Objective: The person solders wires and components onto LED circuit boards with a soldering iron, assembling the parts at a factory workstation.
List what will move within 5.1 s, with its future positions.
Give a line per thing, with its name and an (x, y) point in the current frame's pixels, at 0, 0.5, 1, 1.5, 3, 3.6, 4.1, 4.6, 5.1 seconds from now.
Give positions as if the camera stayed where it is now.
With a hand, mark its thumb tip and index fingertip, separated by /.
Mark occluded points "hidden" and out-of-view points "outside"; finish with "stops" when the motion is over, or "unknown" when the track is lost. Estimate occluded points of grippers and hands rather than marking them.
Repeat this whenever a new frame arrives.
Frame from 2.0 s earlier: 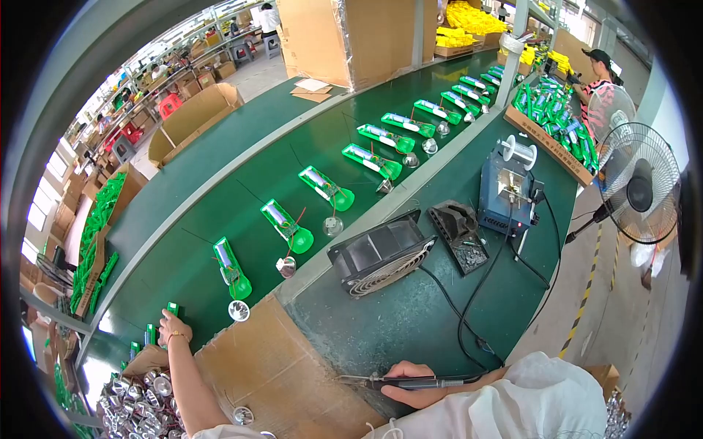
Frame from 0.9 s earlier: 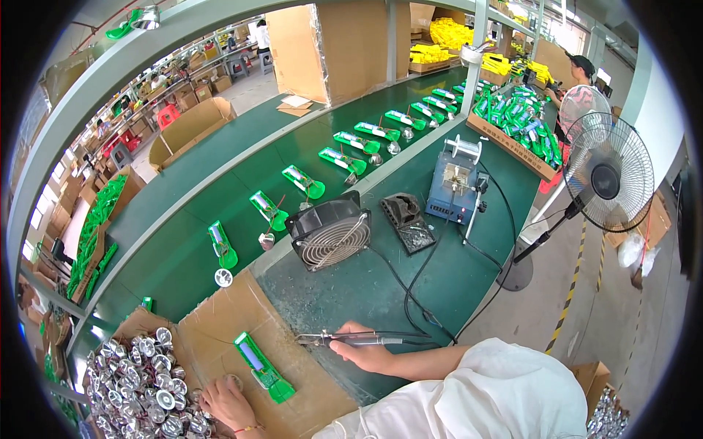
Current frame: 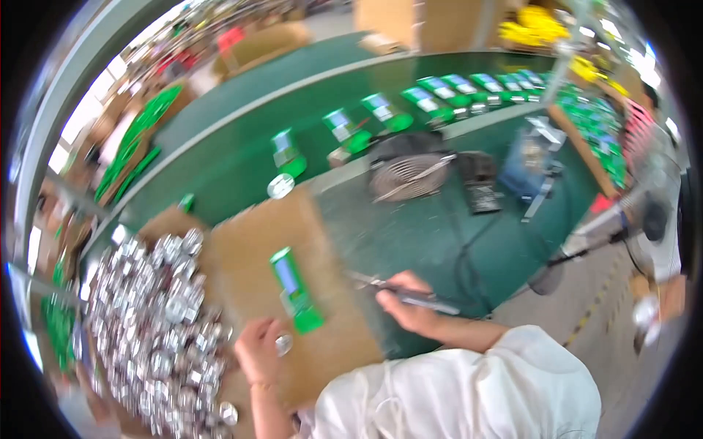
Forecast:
soldering iron: (409, 295) (385, 307) (387, 310) (389, 309) (408, 295) (430, 287) (432, 285) (431, 288) (431, 293)
green lamp housing with battery: (294, 291) (294, 291) (294, 291) (294, 291) (298, 290) (313, 294) (310, 298) (284, 242) (281, 156)
silver LED reflector cup: (282, 344) (300, 347) (308, 347) (308, 346) (308, 346) hidden hidden (276, 293) (268, 182)
left hand: (275, 323)/(271, 320) (299, 315)/(298, 319) (310, 315)/(306, 320) (308, 314)/(304, 319) (301, 324)/(298, 318) (314, 322)/(295, 317) (315, 329)/(285, 311) (275, 267)/(273, 268) (246, 155)/(221, 150)
right hand: (381, 293)/(387, 288) (361, 311)/(367, 303) (363, 315)/(370, 307) (368, 310)/(375, 303) (389, 294)/(395, 290) (414, 285)/(421, 281) (412, 282)/(418, 278) (407, 287)/(413, 283) (409, 295)/(419, 288)

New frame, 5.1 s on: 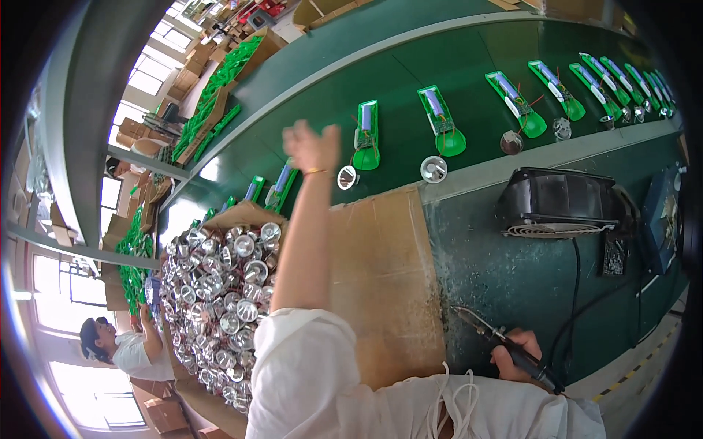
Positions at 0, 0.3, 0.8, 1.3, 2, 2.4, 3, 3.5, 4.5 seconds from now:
soldering iron: (516, 352) (520, 357) (522, 339) (527, 346) (478, 376) (483, 378) (493, 384) (485, 384) (504, 377)
green lamp housing with battery: (282, 184) (295, 170) (390, 336) stops
silver LED reflector cup: (323, 352) (323, 352) (323, 352) (318, 348) hidden hidden hidden (397, 394) (396, 395)
left hand: (332, 128)/(300, 121) (296, 178)/(289, 150) (403, 324)/(364, 291) (333, 357)/(335, 351) (394, 357)/(392, 361) (394, 356)/(392, 360) (390, 389)/(391, 381) (400, 362)/(397, 363) (386, 363)/(378, 358)
right hand: (494, 347)/(507, 340) (493, 351)/(507, 343) (506, 327)/(510, 323) (508, 330)/(512, 325) (452, 372)/(461, 367) (457, 370)/(467, 364) (471, 375)/(480, 368) (460, 376)/(469, 371) (484, 371)/(492, 362)

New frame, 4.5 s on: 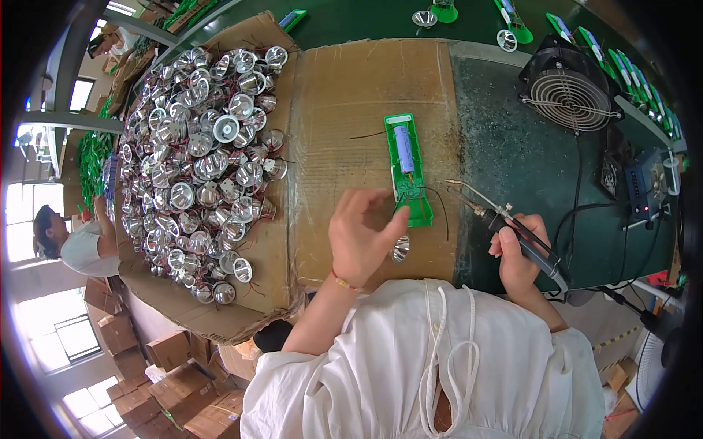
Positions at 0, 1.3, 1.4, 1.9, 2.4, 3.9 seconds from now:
soldering iron: (523, 243) (527, 232) (526, 232) (424, 201) (420, 203) (511, 232)
green lamp housing with battery: (406, 170) (401, 166) (404, 170) (405, 198) (403, 196) (420, 5)
left hand: (394, 199)/(383, 193) (389, 204)/(371, 191) (388, 208)/(370, 192) (394, 230)/(379, 199) (394, 230)/(380, 202) (341, 14)/outside
right hand: (503, 230)/(509, 224) (510, 212)/(512, 205) (506, 215)/(509, 205) (405, 221)/(400, 179) (409, 219)/(399, 187) (490, 218)/(501, 204)

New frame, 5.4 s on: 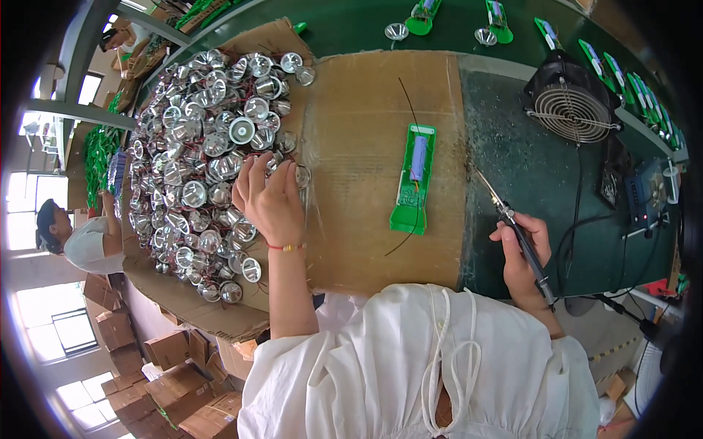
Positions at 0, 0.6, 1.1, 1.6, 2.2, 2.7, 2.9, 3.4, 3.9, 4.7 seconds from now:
soldering iron: (523, 246) (503, 257) (503, 256) (502, 253) (513, 248) (504, 249) (500, 250) (512, 247) (516, 247) (501, 250)
silver LED reflector cup: (271, 165) (394, 258) (394, 250) (401, 254) (401, 254) (401, 254) (401, 254) (401, 254) (401, 254) (384, 248)
left hand: (289, 166)/(285, 164) (395, 219)/(390, 216) (403, 211)/(397, 203) (410, 209)/(406, 189) (411, 207)/(406, 187) (406, 209)/(401, 191) (408, 209)/(401, 189) (407, 210)/(401, 187) (398, 227)/(381, 218) (387, 211)/(385, 214)
right hand: (501, 230)/(511, 215) (472, 250)/(481, 236) (474, 245)/(481, 235) (472, 240)/(479, 233) (491, 234)/(494, 225) (474, 237)/(480, 230) (474, 237)/(480, 231) (490, 233)/(495, 225) (494, 232)/(498, 226) (477, 236)/(481, 230)

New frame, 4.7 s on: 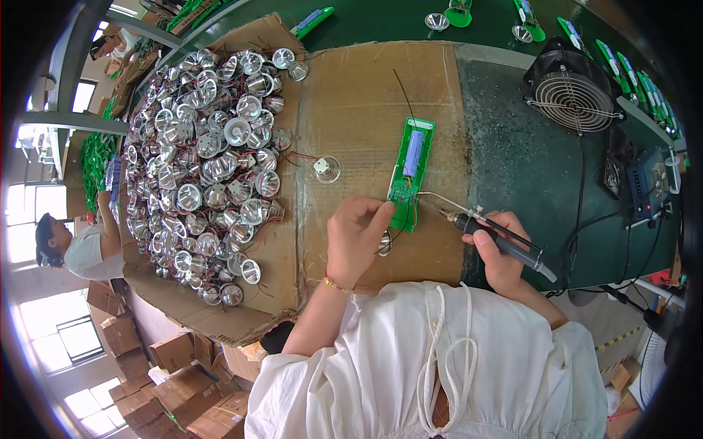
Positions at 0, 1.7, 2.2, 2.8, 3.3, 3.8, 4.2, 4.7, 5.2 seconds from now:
soldering iron: (503, 243) (530, 221) (523, 233) (528, 214) (535, 228) (505, 244) (502, 246) (504, 250) (508, 248)
green lamp housing with battery: (410, 175) (415, 50) (420, 7) stops
green lamp housing with battery: (313, 21) (313, 21) (329, 20) (415, 168) (414, 175) stops
silver LED reflector cup: (383, 244) (418, 104) (407, 30) stops
silver LED reflector cup: (326, 169) (326, 169) (326, 169) (326, 169) (347, 173) hidden hidden hidden hidden
left hand: (386, 206)/(384, 208) (396, 81)/(391, 84) (326, 35)/(329, 8) (414, 182)/(386, 147) (362, 173)/(353, 173) (400, 206)/(394, 209) stops
right hand: (478, 228)/(483, 222) (509, 205)/(514, 202) (499, 216)/(507, 215) (511, 196)/(513, 194) (511, 205)/(513, 202) (475, 231)/(484, 226) (472, 232)/(480, 228) (474, 237)/(482, 231) (479, 234)/(488, 227)

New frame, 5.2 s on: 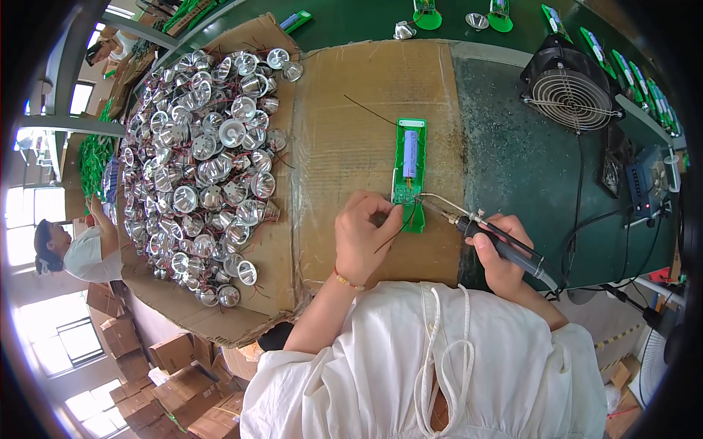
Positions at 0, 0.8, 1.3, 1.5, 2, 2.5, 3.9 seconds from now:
soldering iron: (504, 248) (497, 239) (502, 238) (502, 238) (527, 220) (520, 226) (535, 214)
green lamp housing with battery: (409, 176) (409, 176) (409, 176) (409, 176) (410, 168) (404, 4) (404, 4)
silver LED reflector cup: hidden (385, 244) (389, 244) (388, 245) (389, 242) (388, 34) (388, 34)
left hand: (398, 207)/(392, 207) (395, 204)/(390, 205) (400, 206)/(392, 210) (398, 205)/(390, 210) (391, 209)/(383, 208) (350, 7)/outside (282, 160)/(279, 156)
right hand: (475, 234)/(484, 227) (467, 226)/(474, 221) (474, 222)/(479, 218) (476, 223)/(481, 218) (506, 203)/(509, 199) (493, 210)/(503, 207) (507, 190)/(509, 187)

